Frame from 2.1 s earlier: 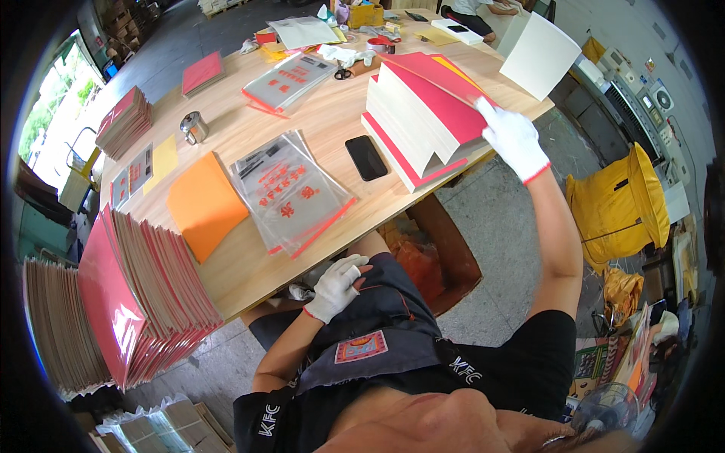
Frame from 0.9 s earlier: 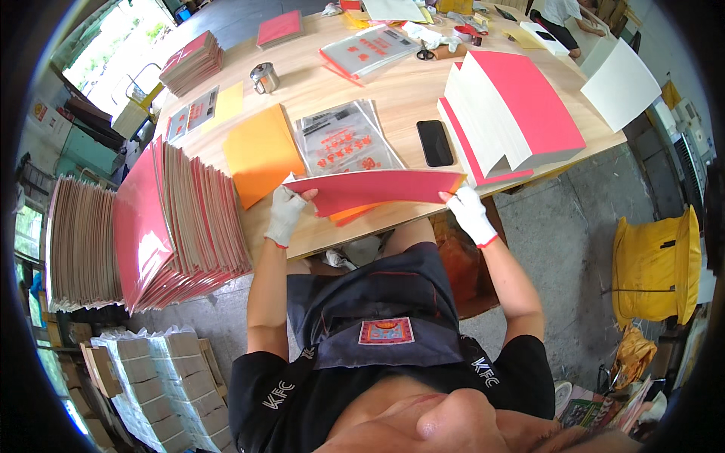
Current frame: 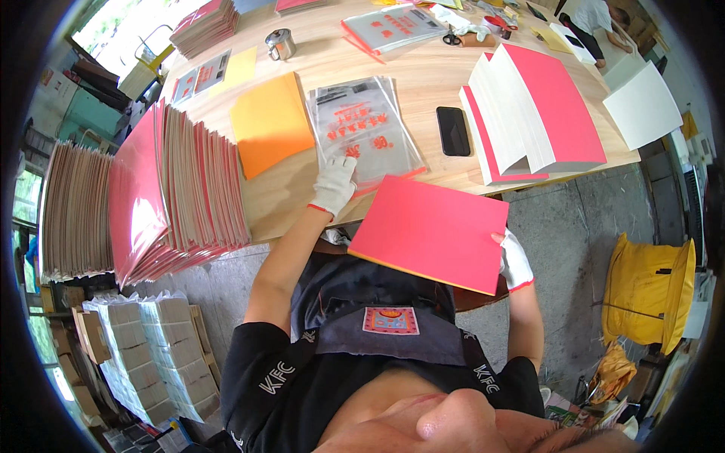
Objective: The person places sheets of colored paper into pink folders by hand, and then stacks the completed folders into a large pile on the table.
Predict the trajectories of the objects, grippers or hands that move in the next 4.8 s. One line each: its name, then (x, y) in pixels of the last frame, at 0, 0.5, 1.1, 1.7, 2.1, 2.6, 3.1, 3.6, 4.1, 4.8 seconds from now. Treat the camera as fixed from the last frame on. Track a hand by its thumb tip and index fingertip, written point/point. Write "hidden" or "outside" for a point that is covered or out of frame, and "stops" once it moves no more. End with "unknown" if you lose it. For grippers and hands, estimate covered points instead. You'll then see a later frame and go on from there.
pink-topped set of colored paper: (431, 232) (424, 208) (423, 206) (393, 203) (374, 164) (376, 164) (373, 169) (368, 179) (273, 155) (141, 194)
clear printed plastic bag: (362, 134) (351, 126) (355, 135) (376, 176) (367, 171) (369, 171) (370, 172) (367, 179) (252, 166) (131, 203)
left hand: (350, 181)/(353, 165) (342, 168)/(349, 160) (362, 190)/(357, 171) (401, 242)/(404, 236) (368, 235)/(373, 234) (348, 231)/(354, 236) (346, 242)/(350, 229) (335, 234)/(330, 230) (252, 259)/(240, 236) (112, 267)/(117, 241)
right hand: (493, 236)/(486, 221) (483, 237)/(477, 224) (469, 247)/(467, 235) (422, 254)/(417, 242) (397, 238)/(388, 232) (369, 237)/(371, 234) (461, 243)/(465, 230) (429, 218)/(429, 216) (361, 205)/(356, 209) (169, 183)/(164, 154)

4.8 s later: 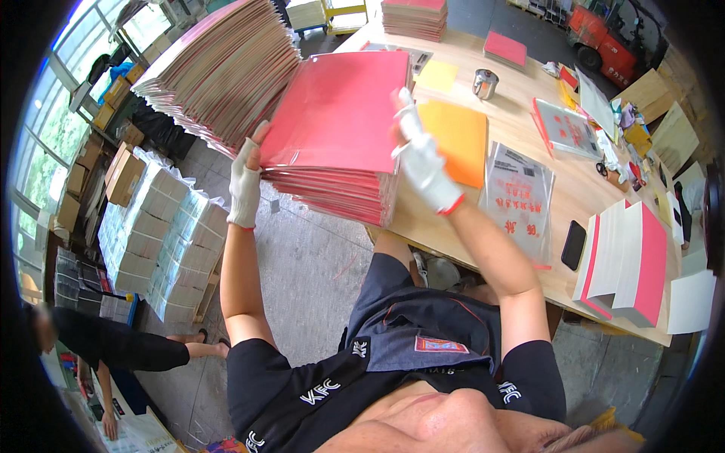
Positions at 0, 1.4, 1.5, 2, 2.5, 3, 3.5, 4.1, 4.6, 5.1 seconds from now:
orange paper sheet: (457, 142) (457, 142) (457, 142) (457, 142) (457, 142) (454, 141) (455, 140) (445, 136) (448, 138) (598, 92)
left hand: (250, 144)/(265, 127) (345, 353)/(349, 348) (341, 354)/(344, 349) (351, 288)/(354, 282) (474, 198)/(468, 178) (478, 180)/(468, 163) (463, 183)/(464, 167) (467, 170)/(460, 161) (474, 170)/(461, 156) (587, 150)/(589, 145)
right hand: (391, 129)/(398, 102) (498, 370)/(493, 366) (500, 372)/(494, 368) (490, 352)/(488, 348) (494, 376)/(494, 375) (570, 350)/(568, 344) (633, 291)/(644, 294) (649, 289)/(650, 281) (649, 293)/(649, 284) (658, 293)/(658, 286)

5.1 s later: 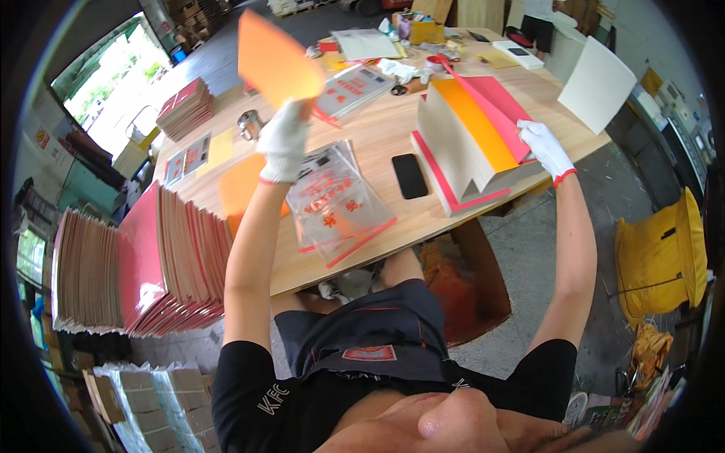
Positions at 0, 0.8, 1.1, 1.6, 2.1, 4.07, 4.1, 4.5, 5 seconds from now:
pink-topped set of colored paper: (489, 111) (479, 72) (526, 42) (465, 94) (480, 111) (473, 118) (473, 120) (500, 140) (371, 200)
orange paper sheet: (278, 62) (496, 131) (495, 117) (445, 112) (442, 118) hidden hidden hidden hidden
left hand: (310, 113)/(309, 106) (453, 117)/(445, 110) (462, 135)/(465, 129) (498, 169)/(499, 167) (496, 197)/(502, 179) (350, 296)/(355, 282) (350, 295)/(355, 281) (350, 249)/(355, 237) (304, 198)/(302, 179)
right hand: (526, 130)/(523, 123) (528, 95)/(521, 79) (557, 79)/(548, 64) (498, 132)/(491, 124) (487, 155)/(490, 150) (511, 161)/(502, 137) (512, 173)/(504, 147) (554, 177)/(545, 181) (434, 205)/(444, 210)

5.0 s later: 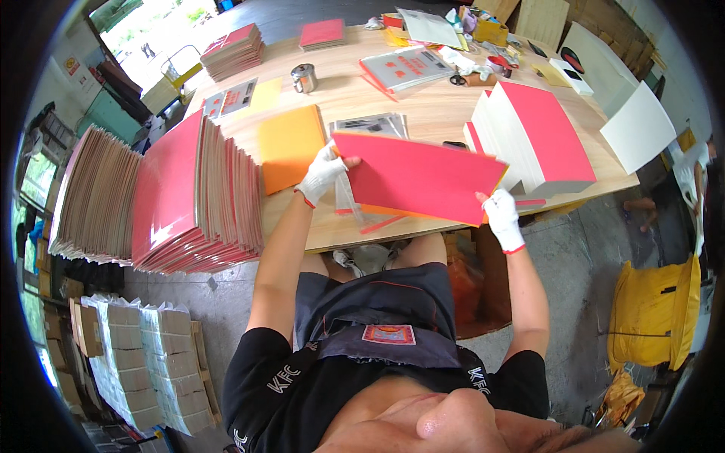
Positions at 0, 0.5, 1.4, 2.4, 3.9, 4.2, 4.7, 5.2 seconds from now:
pink-topped set of colored paper: (417, 178) (415, 185) (437, 263) (437, 233) (430, 207) (428, 207) (425, 206) (424, 215)
clear printed plastic bag: (372, 127) (372, 127) (380, 165) stops
left hand: (357, 160)/(356, 141) (365, 181)/(361, 174) (362, 213)/(367, 203) (363, 189)/(374, 176) (426, 239)/(428, 221) (420, 235)/(426, 222) (417, 224)/(412, 221) (375, 215)/(368, 198)
right hand: (478, 196)/(485, 203) (455, 198)/(458, 194) (494, 271)/(488, 257) (484, 260)/(480, 254) (473, 235)/(465, 232) (476, 235)/(465, 236) (470, 239)/(461, 239) (462, 245)/(460, 240)

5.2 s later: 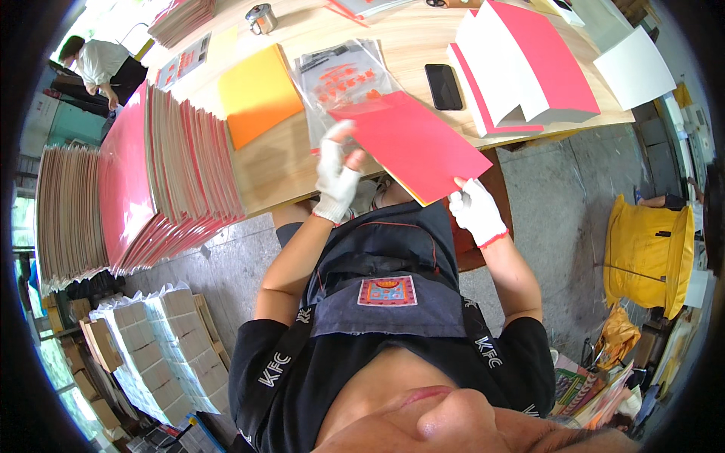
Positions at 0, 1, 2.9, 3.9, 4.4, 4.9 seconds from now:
pink-topped set of colored paper: (413, 145) (384, 156) (355, 142) (355, 144) (291, 117) (126, 177)
clear printed plastic bag: (351, 88) (367, 130) (353, 143) (355, 144) (289, 118) (126, 177)
left hand: (358, 151)/(347, 133) (379, 186)/(381, 178) (337, 206)/(342, 206) (323, 204)/(323, 199) (272, 223)/(262, 197) (118, 256)/(108, 242)
right hand: (459, 177)/(456, 171) (426, 193)/(423, 186) (507, 177)/(513, 176) (425, 175)/(421, 176) (378, 167)/(369, 167) (186, 180)/(193, 191)

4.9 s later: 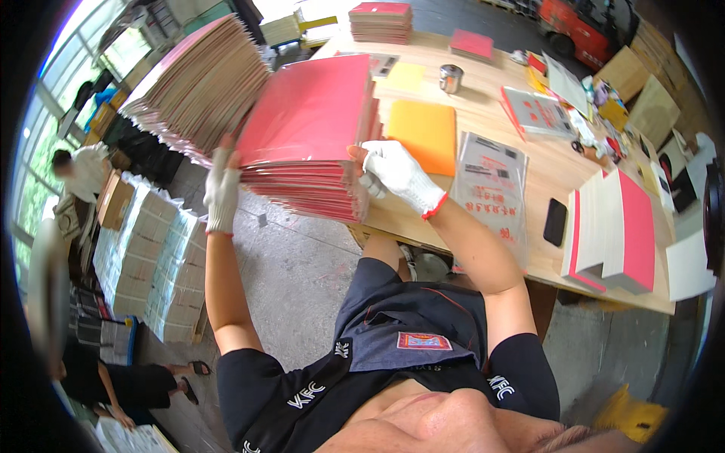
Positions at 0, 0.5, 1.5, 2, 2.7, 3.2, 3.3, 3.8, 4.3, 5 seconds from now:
clear printed plastic bag: (493, 195) (493, 197) (521, 203) stops
pink-topped set of colored paper: (638, 230) (638, 230) (638, 230) (637, 223) (640, 224) (666, 224) (669, 231) (636, 231) (644, 231) (644, 230)
orange paper sheet: (423, 134) (423, 134) (421, 133) (428, 137) (436, 130) (640, 205) (631, 215) (625, 221) hidden hidden
left hand: (234, 159)/(231, 141) (436, 221)/(441, 201) (434, 163)/(428, 159) (433, 185)/(436, 168) (425, 153)/(422, 150) (630, 229)/(637, 226) (631, 264)/(635, 260) (554, 339)/(579, 339) (475, 313)/(497, 302) (455, 305)/(472, 292)
right hand: (365, 161)/(363, 173) (470, 226)/(482, 210) (623, 250)/(625, 243) (625, 266)/(636, 260) (637, 273)/(640, 259) (665, 272)/(676, 260) (674, 273)/(684, 258) (608, 254)/(620, 247) (626, 265)/(633, 256) (628, 267)/(632, 259)

